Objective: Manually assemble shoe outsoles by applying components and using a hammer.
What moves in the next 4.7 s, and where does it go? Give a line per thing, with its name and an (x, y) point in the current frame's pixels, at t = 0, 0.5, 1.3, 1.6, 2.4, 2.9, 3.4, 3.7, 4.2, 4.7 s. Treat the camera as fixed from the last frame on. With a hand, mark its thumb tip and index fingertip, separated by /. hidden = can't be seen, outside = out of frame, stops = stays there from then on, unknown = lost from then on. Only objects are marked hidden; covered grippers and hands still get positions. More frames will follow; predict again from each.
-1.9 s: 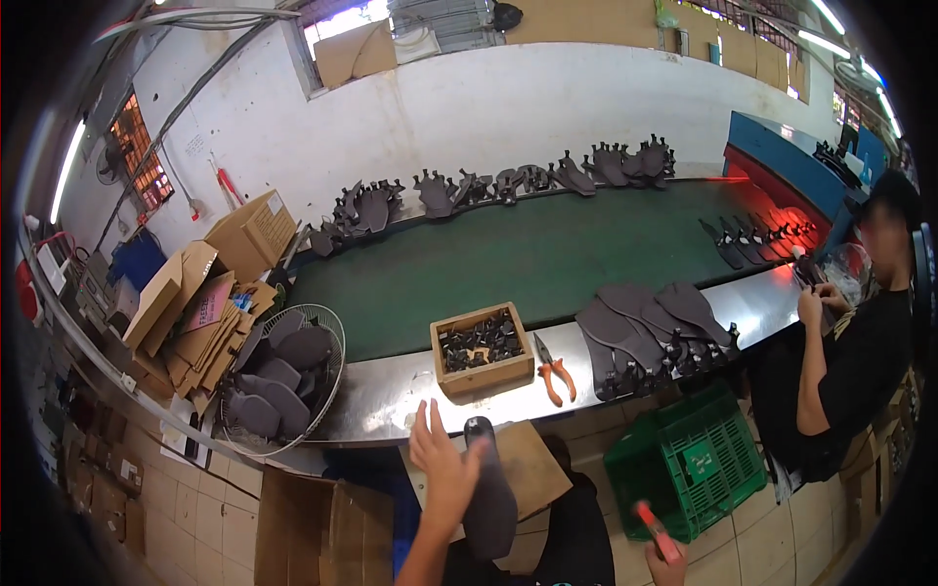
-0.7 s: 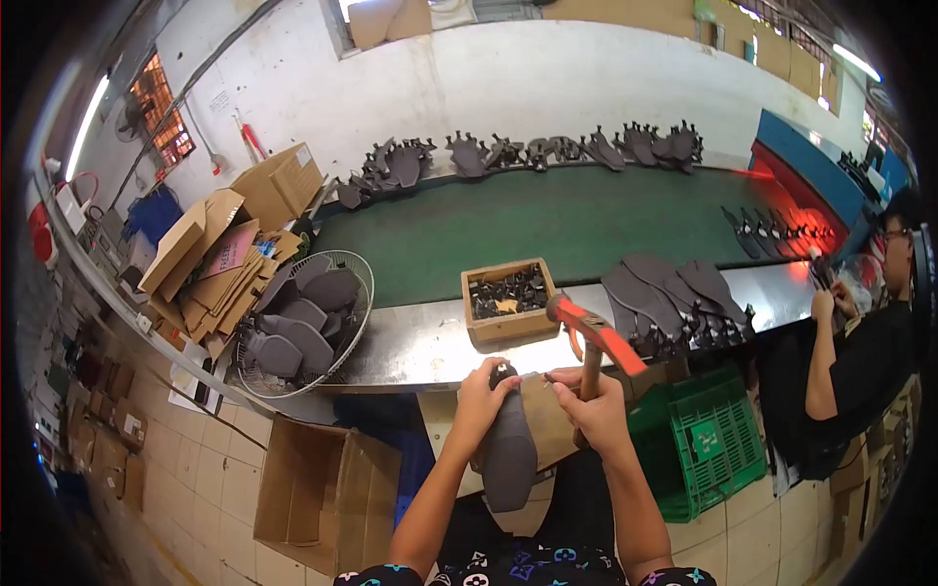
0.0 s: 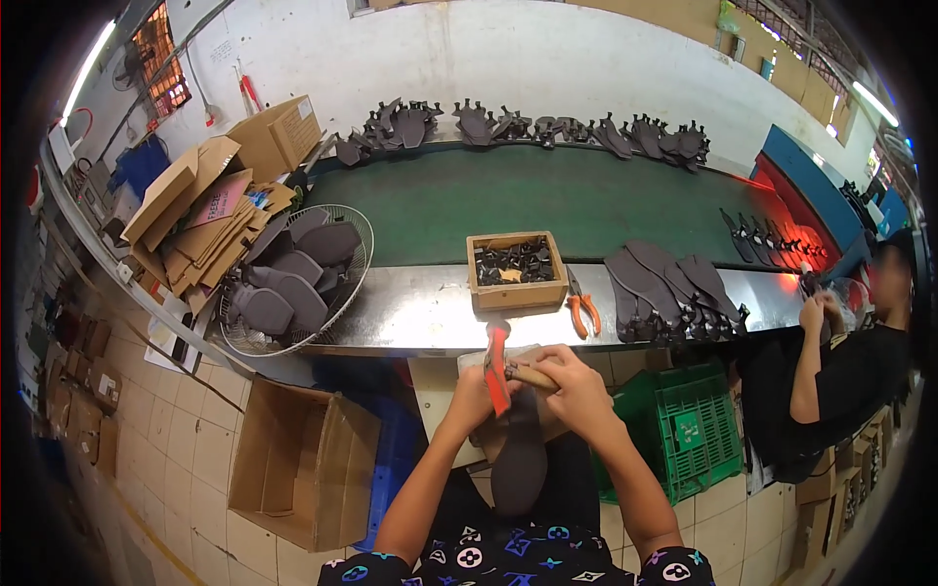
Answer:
red-headed hammer with wooden handle: (517, 374) (569, 382) (566, 388) (519, 412) (527, 418) (527, 418) (527, 418) (527, 418) (579, 423) (663, 474)
dark gray shoe outsole: (519, 451) (518, 449) (514, 484) (523, 568) outside (548, 539) (269, 266) stops
dark gray shoe outsole: hidden hidden hidden hidden hidden hidden (708, 276) (596, 290) (504, 427) (530, 406)
small black heel tip: (512, 362) (520, 376) (514, 424) (535, 497) (555, 561) hidden hidden hidden hidden hidden
left hand: (520, 385)/(515, 364) (521, 395)/(496, 344) (521, 441)/(527, 427) (536, 519)/(553, 511) (537, 580)/(541, 582) (553, 544)/(563, 498) (248, 273)/(213, 271) (525, 365)/(483, 283) (487, 393)/(480, 378) (530, 268)/(528, 261)
right hand: (541, 381)/(536, 368) (574, 422)/(579, 382) (573, 411)/(576, 369) (544, 452)/(527, 428) (570, 567)/(545, 548) (589, 491)/(574, 472) (734, 290)/(739, 296) (616, 286)/(597, 299) (592, 452)/(607, 437) (643, 480)/(649, 489)

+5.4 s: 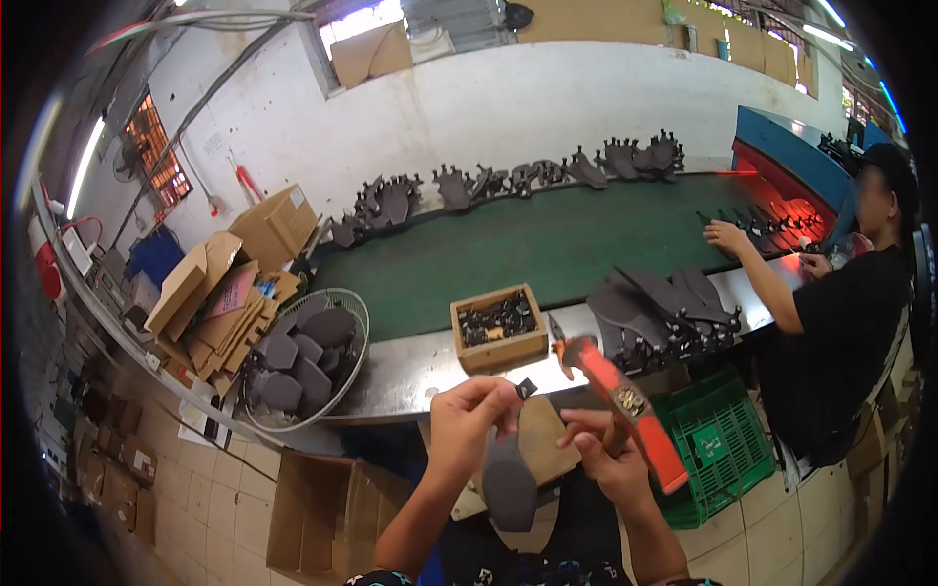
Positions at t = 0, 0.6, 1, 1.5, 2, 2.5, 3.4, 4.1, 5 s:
red-headed hammer with wooden handle: (621, 418) (598, 421) (565, 382) (508, 423) (530, 431) (615, 409) (538, 461) stops
dark gray shoe outsole: (507, 476) (507, 476) (509, 466) (530, 489) (529, 486) (527, 482) outside outside outside
small black heel tip: (525, 388) (534, 454) (508, 399) (509, 406) (510, 413) (511, 420) (556, 549) (566, 576) outside
left hand: (509, 385)/(517, 391) (511, 448)/(526, 447) (512, 407)/(502, 395) (517, 428)/(509, 412) (518, 431)/(511, 407) (520, 450)/(481, 393) (543, 561)/(560, 574) outside outside
right hand: (580, 432)/(568, 418) (538, 461)/(537, 441) (533, 416)/(536, 407) (528, 425)/(518, 410) (547, 458)/(543, 424) (579, 456)/(564, 415) (569, 534)/(530, 542) (579, 555)/(536, 578) outside/(554, 580)

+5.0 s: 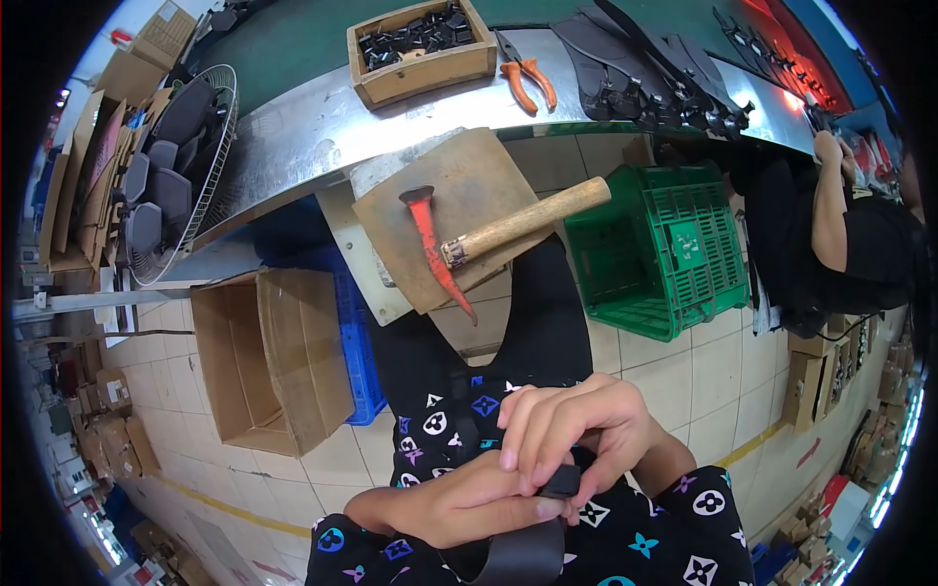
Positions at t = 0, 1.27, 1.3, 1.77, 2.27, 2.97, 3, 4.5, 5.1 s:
red-headed hammer with wooden handle: (484, 240) (484, 240) (484, 240) (484, 240) (484, 240) (484, 240) (484, 240) (636, 282) (702, 234)
dark gray shoe outsole: (525, 554) (529, 549) (529, 551) (507, 515) (516, 408) (167, 194) stops
dark gray shoe outsole: (648, 47) (648, 47) (648, 47) (648, 47) (648, 47) (666, 36) (669, 32) (421, 276) (421, 276)
small black heel tip: (561, 481) (539, 501) (540, 504) (515, 441) hidden hidden hidden hidden hidden
left hand: (547, 510)/(570, 512) (528, 541)/(560, 513) (529, 543)/(562, 512) (508, 479)/(540, 493) (488, 450)/(508, 396) (284, 165)/(257, 133) (296, 165)/(266, 128) (452, 49)/(450, 49) (455, 51)/(466, 54)
right hand: (583, 513)/(542, 478) (544, 545)/(493, 525) (541, 546)/(491, 529) (539, 470)/(474, 434) (590, 304)/(566, 275) (691, 81)/(697, 79) (691, 69)/(698, 69) (606, 285)/(602, 282) (627, 220)/(616, 185)

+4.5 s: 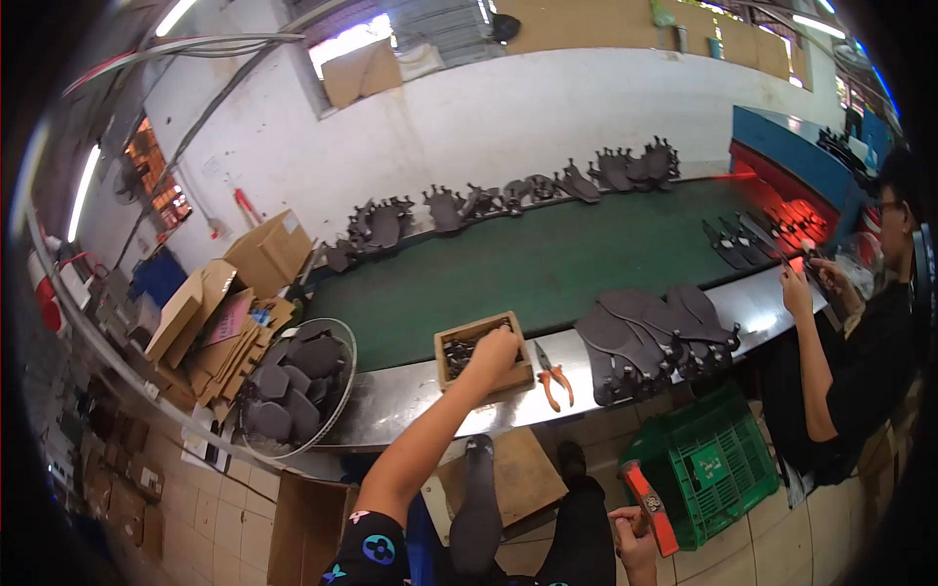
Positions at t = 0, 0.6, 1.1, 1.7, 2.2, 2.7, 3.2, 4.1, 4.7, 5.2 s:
red-headed hammer with wooden handle: (645, 513) (648, 482) (569, 494) (515, 427) (490, 457) (503, 469) (604, 495) (513, 500) stops
dark gray shoe outsole: (476, 510) (476, 510) (476, 510) (503, 516) (511, 527) (510, 524) (508, 521) outside (451, 565) (270, 419)
small black heel tip: hidden (514, 389) (502, 507) (494, 448) (496, 451) (498, 453) (500, 455) outside hidden hidden
left hand: (512, 349)/(511, 347) (498, 396)/(508, 389) (483, 514)/(485, 500) (493, 457)/(491, 443) (497, 465)/(492, 446) (495, 466)/(496, 447) (499, 484)/(465, 424) outside (448, 555)/(460, 540) (249, 397)/(227, 375)
right hand: (620, 519)/(617, 517) (596, 484)/(591, 464) (496, 524)/(499, 498) (500, 454)/(501, 443) (510, 464)/(504, 452) (522, 505)/(516, 464) (546, 518)/(533, 484) outside (601, 483)/(604, 475) (690, 360)/(698, 351)

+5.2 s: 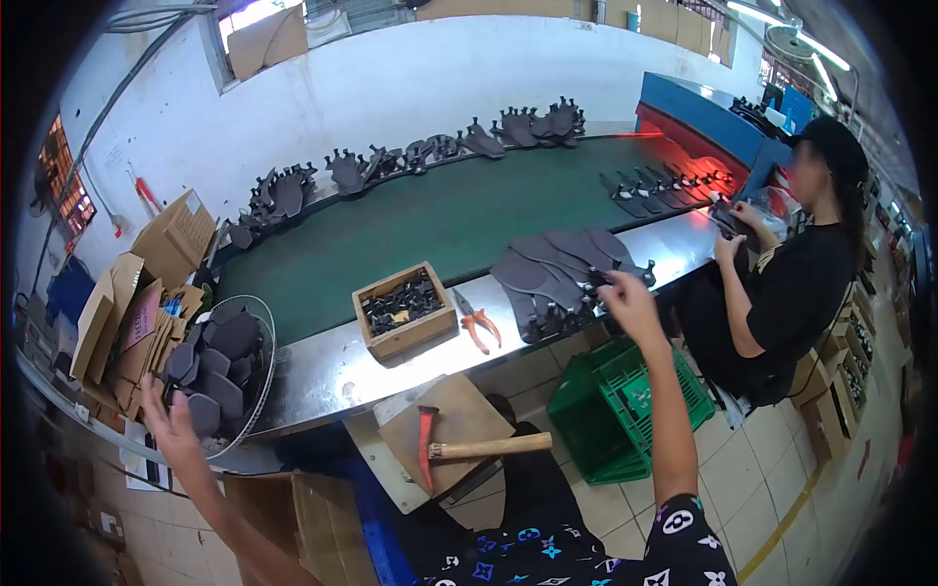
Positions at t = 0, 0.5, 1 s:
red-headed hammer with wooden handle: (462, 450) (462, 450) (499, 460)
dark gray shoe outsole: (580, 255) (478, 251) (396, 466)
left hand: (174, 395)/(148, 376) (384, 419)/(326, 370) (385, 445)/(371, 429)
right hand: (606, 294)/(612, 286) (476, 240)/(479, 252) (538, 474)/(528, 442)

